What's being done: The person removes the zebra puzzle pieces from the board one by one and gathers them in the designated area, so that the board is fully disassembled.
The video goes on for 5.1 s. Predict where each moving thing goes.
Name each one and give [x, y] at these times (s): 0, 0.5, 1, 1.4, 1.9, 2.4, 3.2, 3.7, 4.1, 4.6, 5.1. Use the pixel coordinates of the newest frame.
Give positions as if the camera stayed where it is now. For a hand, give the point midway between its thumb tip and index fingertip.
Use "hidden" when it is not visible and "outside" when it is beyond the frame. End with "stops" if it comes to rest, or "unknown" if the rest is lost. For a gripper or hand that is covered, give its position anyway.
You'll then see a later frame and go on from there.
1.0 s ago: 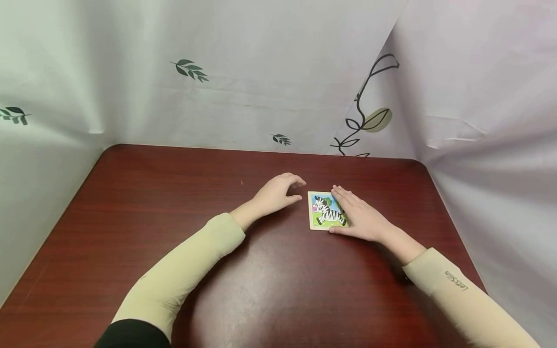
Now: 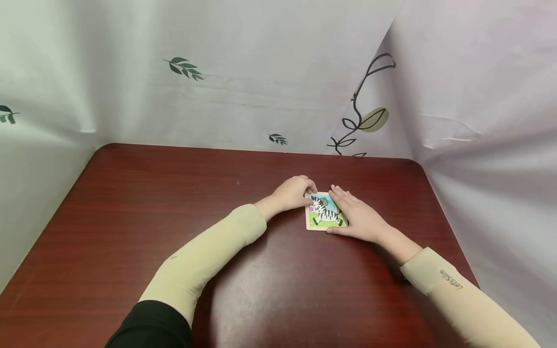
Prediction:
blue puzzle piece with zebra ears: [314, 200] [314, 200] [314, 199] [312, 199] [282, 193] [235, 191] [219, 195] stops
left hand: [311, 198] [311, 199] [311, 196] [310, 193] [279, 187] [229, 185] [212, 190] [212, 188] [226, 186] [257, 188] [283, 188]

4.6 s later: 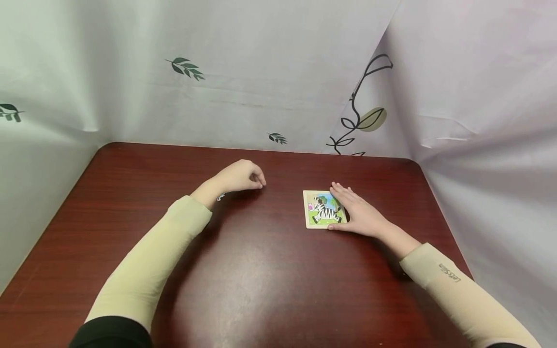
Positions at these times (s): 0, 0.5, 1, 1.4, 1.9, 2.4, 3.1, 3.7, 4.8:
left hand: [257, 186] [282, 186] [305, 187] [314, 195] [316, 195] stops

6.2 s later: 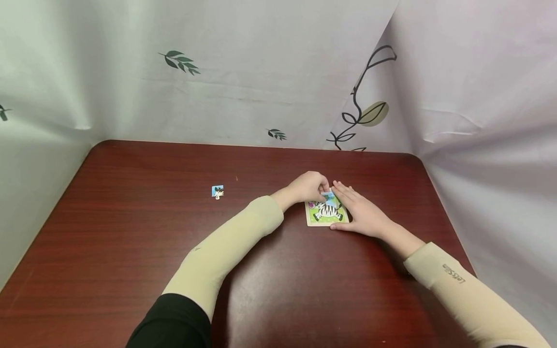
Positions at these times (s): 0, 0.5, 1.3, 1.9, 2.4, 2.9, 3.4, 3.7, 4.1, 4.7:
blue puzzle piece with dark green patch: [326, 196] [326, 197] [313, 184] [273, 176] [249, 185] [247, 189] stops
left hand: [323, 199] [323, 199] [309, 184] [267, 175] [243, 183] [240, 187] [238, 188] [236, 187] [239, 185] [267, 180]

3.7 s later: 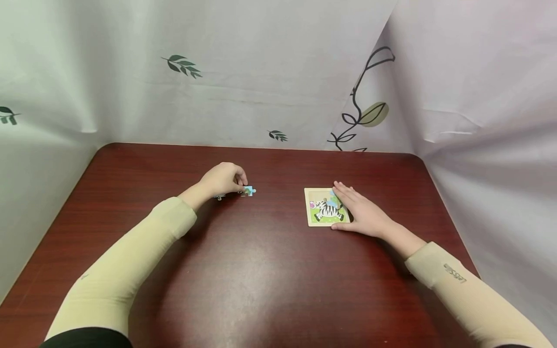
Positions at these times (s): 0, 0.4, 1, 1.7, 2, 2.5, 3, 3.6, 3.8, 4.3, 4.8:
left hand: [238, 188] [241, 186] [268, 180] [306, 186] [315, 188] [324, 190] [329, 192] stops

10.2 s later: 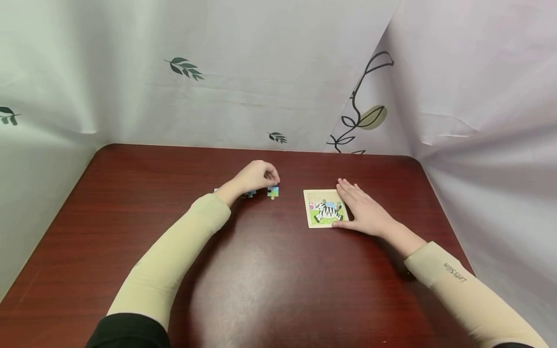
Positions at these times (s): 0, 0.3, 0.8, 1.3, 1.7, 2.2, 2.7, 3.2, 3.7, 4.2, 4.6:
left hand: [273, 183] [277, 185] [283, 187] [294, 192] [299, 195] [309, 201] [312, 207] stops
right hand: [332, 206] [328, 206] [320, 209] stops

